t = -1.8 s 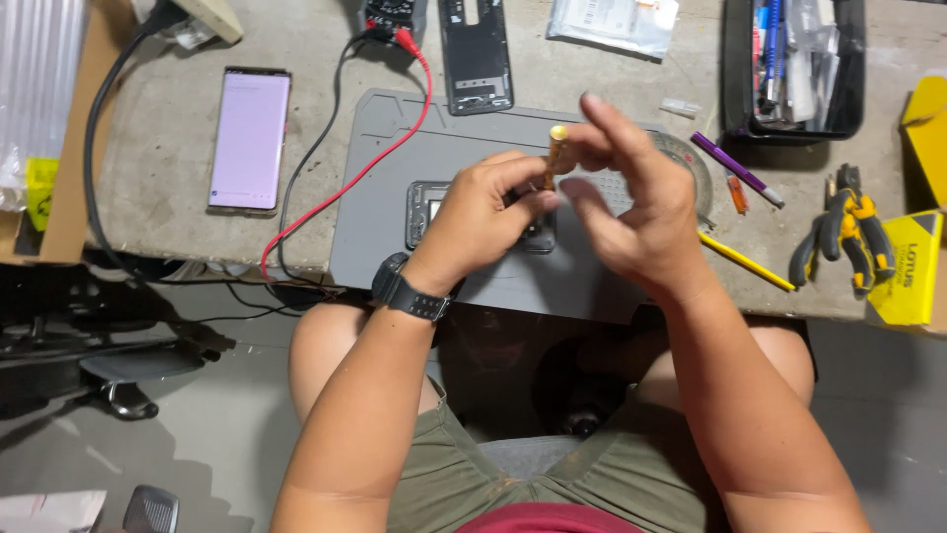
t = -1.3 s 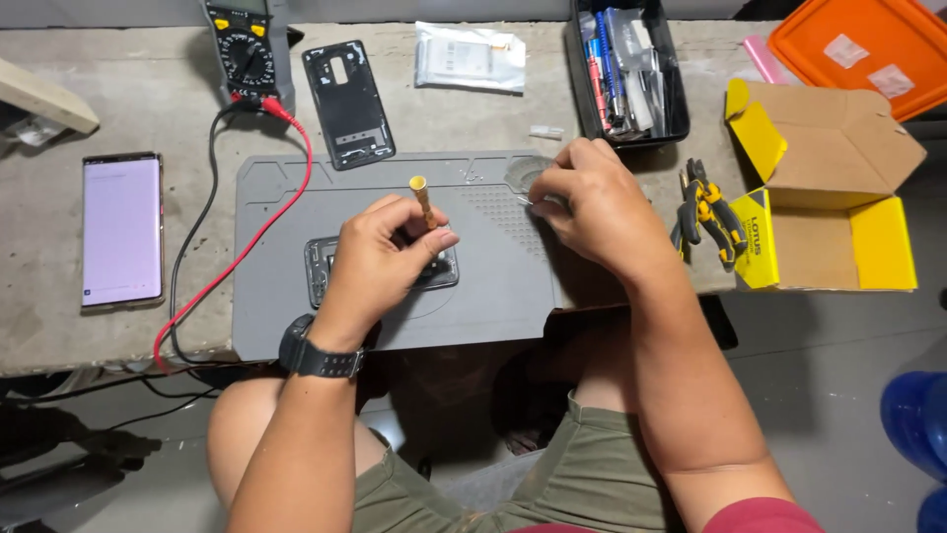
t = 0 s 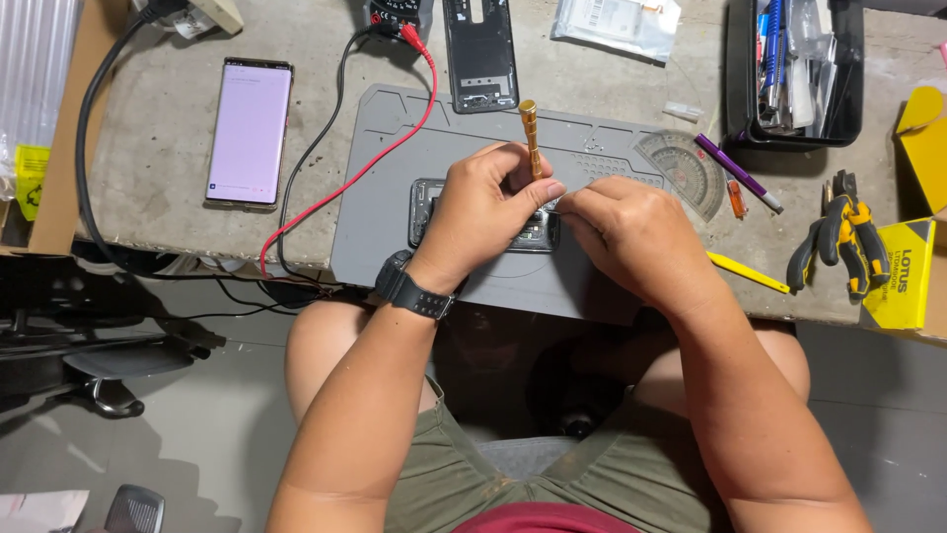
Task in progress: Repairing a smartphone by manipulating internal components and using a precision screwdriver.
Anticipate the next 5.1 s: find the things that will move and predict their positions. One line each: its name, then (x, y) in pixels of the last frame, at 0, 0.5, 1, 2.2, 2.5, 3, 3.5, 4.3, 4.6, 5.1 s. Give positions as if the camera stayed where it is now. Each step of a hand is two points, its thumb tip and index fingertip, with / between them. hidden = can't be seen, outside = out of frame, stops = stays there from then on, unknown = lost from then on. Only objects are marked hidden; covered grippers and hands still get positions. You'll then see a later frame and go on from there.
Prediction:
gold precision screwdriver: (533, 144) (535, 145) (536, 142) (518, 141) (516, 141) (513, 143) (527, 133) (600, 154) (575, 155) (566, 161)
metal tweezers: (559, 212) (555, 209) (552, 211) (647, 143) (610, 154) (604, 146) (616, 192) stops
left hand: (559, 184)/(548, 176) (561, 185)/(550, 176) (560, 186)/(550, 177) (550, 177)/(545, 166) (549, 174)/(546, 162) (546, 176)/(543, 164) (558, 168)/(555, 142) (480, 154)/(501, 133) (513, 170)/(537, 156) (517, 174)/(541, 164)
right hand: (573, 213)/(568, 214) (567, 205)/(569, 222) (574, 210)/(577, 215) (654, 141)/(648, 138) (624, 151)/(615, 148) (633, 150)/(605, 142) (614, 181)/(607, 172) (598, 153)/(633, 105) (582, 155)/(595, 112) (575, 158)/(582, 117)

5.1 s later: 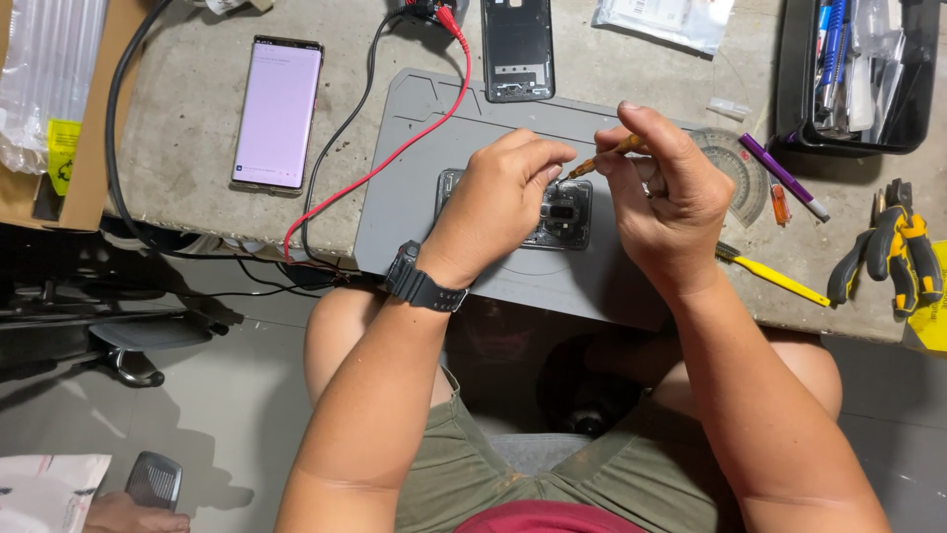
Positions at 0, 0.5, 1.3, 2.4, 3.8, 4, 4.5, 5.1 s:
gold precision screwdriver: (604, 157) (593, 154) (590, 153) (574, 156) (574, 165) (567, 165) (582, 159) (546, 140)
left hand: (548, 167)/(574, 159) (544, 170)/(582, 167) (561, 172)/(585, 170) (582, 186)/(584, 175) (579, 180)/(588, 174) (574, 185)/(556, 173) (571, 172)/(584, 170) (581, 170)/(546, 163)
right hand: (613, 154)/(625, 112) (586, 146)/(596, 116) (580, 142)/(591, 109) (580, 146)/(579, 105) (585, 157)/(570, 123) (574, 161)/(565, 132) (576, 158)/(575, 112) (647, 163)/(638, 147)

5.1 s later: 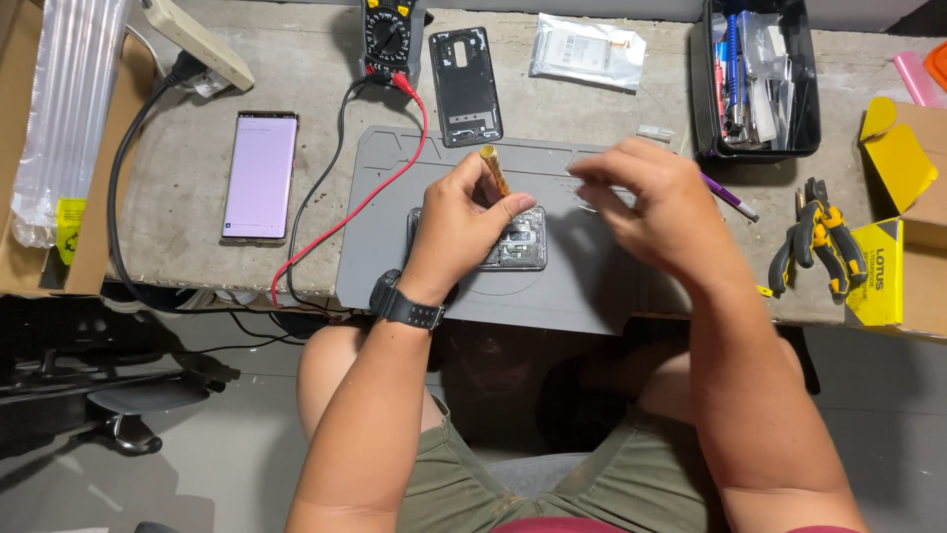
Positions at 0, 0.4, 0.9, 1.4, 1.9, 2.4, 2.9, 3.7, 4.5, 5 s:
gold precision screwdriver: (497, 176) (480, 166) (470, 157) (472, 155) (472, 156) (468, 156) (469, 157) (470, 159) (472, 164) (541, 183)
metal tweezers: (598, 209) (599, 203) (527, 218) (522, 216) (556, 190) (528, 214) (521, 214) (593, 177) (598, 203) (631, 228)
left hand: (531, 199)/(501, 197) (524, 187)/(486, 190) (510, 177)/(482, 179) (510, 179)/(486, 180) (509, 180)/(485, 179) (509, 179)/(488, 175) (510, 180)/(489, 176) (503, 179)/(493, 163) (494, 181)/(497, 154) (528, 210)/(545, 191)
right hand: (585, 187)/(573, 174) (612, 218)/(610, 203) (548, 221)/(533, 214) (547, 212)/(538, 218) (580, 190)/(562, 197) (557, 207)/(542, 217) (545, 202)/(537, 217) (613, 175)/(597, 172) (609, 212)/(595, 195) (531, 187)/(532, 149)

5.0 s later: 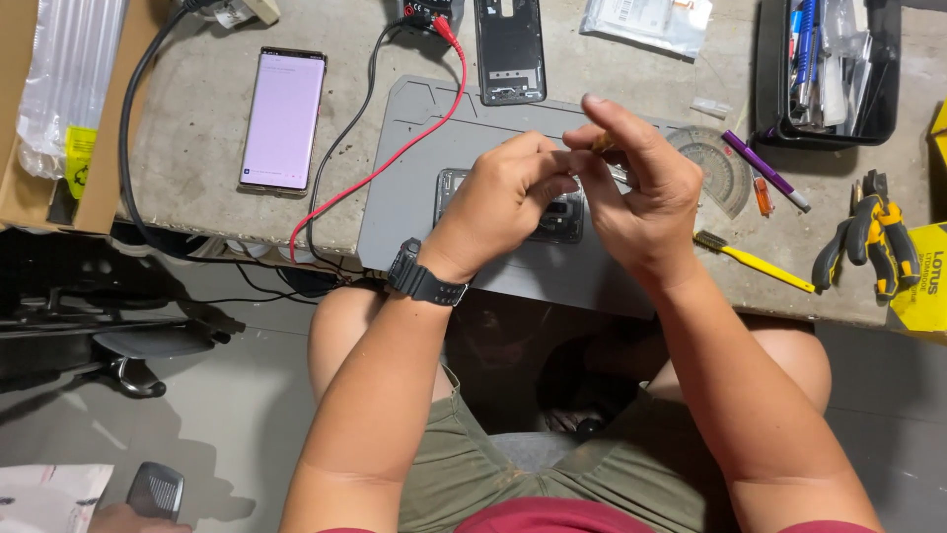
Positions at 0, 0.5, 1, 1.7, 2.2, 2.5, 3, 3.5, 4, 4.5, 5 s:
gold precision screwdriver: (592, 150) (584, 153) (578, 156) (578, 151) (578, 152) (574, 152) (563, 159) (561, 158) (562, 156) (576, 151) (561, 161)
left hand: (571, 179)/(592, 160) (556, 182)/(580, 169) (563, 174)/(574, 181) (560, 181)/(564, 172) (558, 181)/(565, 175) (549, 177)/(564, 179) (565, 194)/(559, 169) (564, 188)/(567, 178) (572, 190)/(550, 170) (560, 180)/(576, 168) (571, 192)/(558, 172)
right hand: (580, 153)/(592, 109) (569, 152)/(576, 117) (560, 151)/(575, 114) (569, 152)/(572, 111) (571, 152)/(569, 112) (555, 152)/(567, 115) (556, 160)/(546, 126) (562, 160)/(547, 117) (567, 156)/(550, 119) (571, 149)/(566, 117) (569, 159)/(556, 125)

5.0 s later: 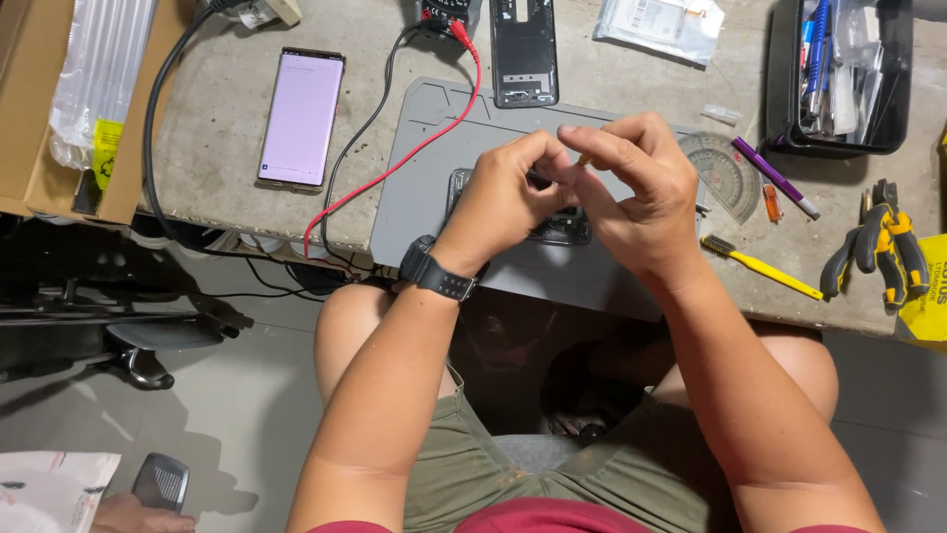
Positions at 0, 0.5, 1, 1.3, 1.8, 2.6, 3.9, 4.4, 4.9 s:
gold precision screwdriver: (574, 163) (555, 143) (539, 132) stops
metal tweezers: (700, 210) (700, 210) (653, 180) (635, 172) (578, 196) (570, 195) (570, 194) (571, 194) (639, 153)
left hand: (583, 194)/(570, 173) (586, 179)/(538, 172) (575, 164)/(530, 162) stops
right hand: (582, 161)/(571, 126) (657, 149)/(650, 116) (658, 192)/(654, 183) (637, 184)/(631, 168) (598, 202)/(584, 201) (591, 198)/(578, 203) (589, 196)/(574, 200) (587, 197)/(580, 203) (663, 165)/(642, 155)

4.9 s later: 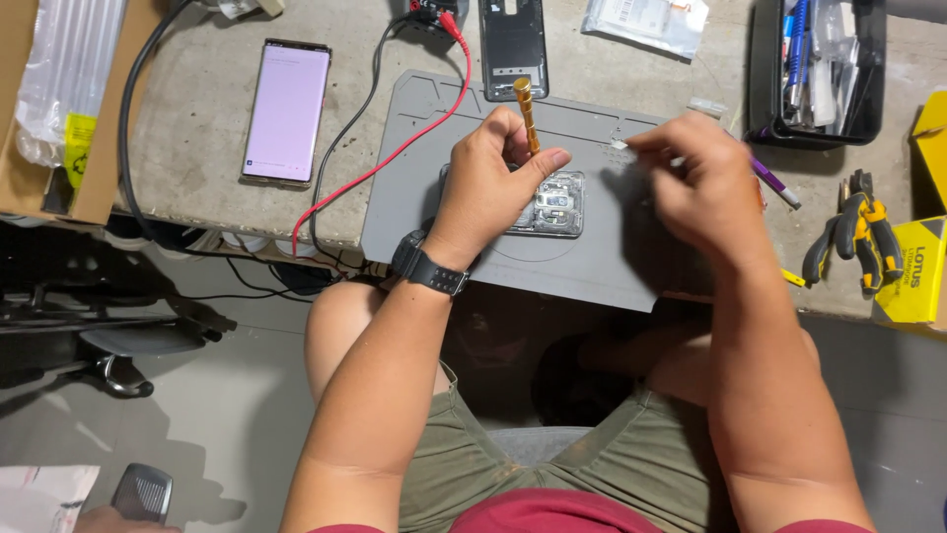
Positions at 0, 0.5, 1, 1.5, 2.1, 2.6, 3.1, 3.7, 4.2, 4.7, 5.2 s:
gold precision screwdriver: (528, 120) (526, 122) (524, 116) (588, 139) (647, 147) (656, 142) (659, 143) (629, 171) (645, 171) (689, 125) (708, 116)
opened smartphone with exposed internals: (512, 201) (512, 201) (512, 201) (512, 201) (512, 200) (518, 200) (527, 202) (534, 205) (571, 210) (566, 213) (563, 214)
metal tweezers: (629, 145) (657, 143) (679, 150) (674, 156) (665, 168) stops
left hand: (565, 152)/(524, 155) (562, 153)/(521, 159) (564, 148)/(523, 151) (569, 164)/(595, 129) (508, 217)/(511, 133) (485, 240)/(508, 164) (513, 221)/(517, 160) (506, 227)/(521, 164) (545, 234)/(568, 163) (549, 245)/(558, 176) (548, 249)/(554, 182)
right hand: (652, 157)/(632, 147) (663, 151)/(639, 140) (674, 165)/(659, 142) (619, 171)/(616, 131) (653, 144)/(649, 140) (659, 143)/(658, 139) (665, 140)/(663, 137) (623, 163)/(614, 168) (638, 164)/(637, 180) (684, 126)/(679, 127) (709, 117)/(784, 61)

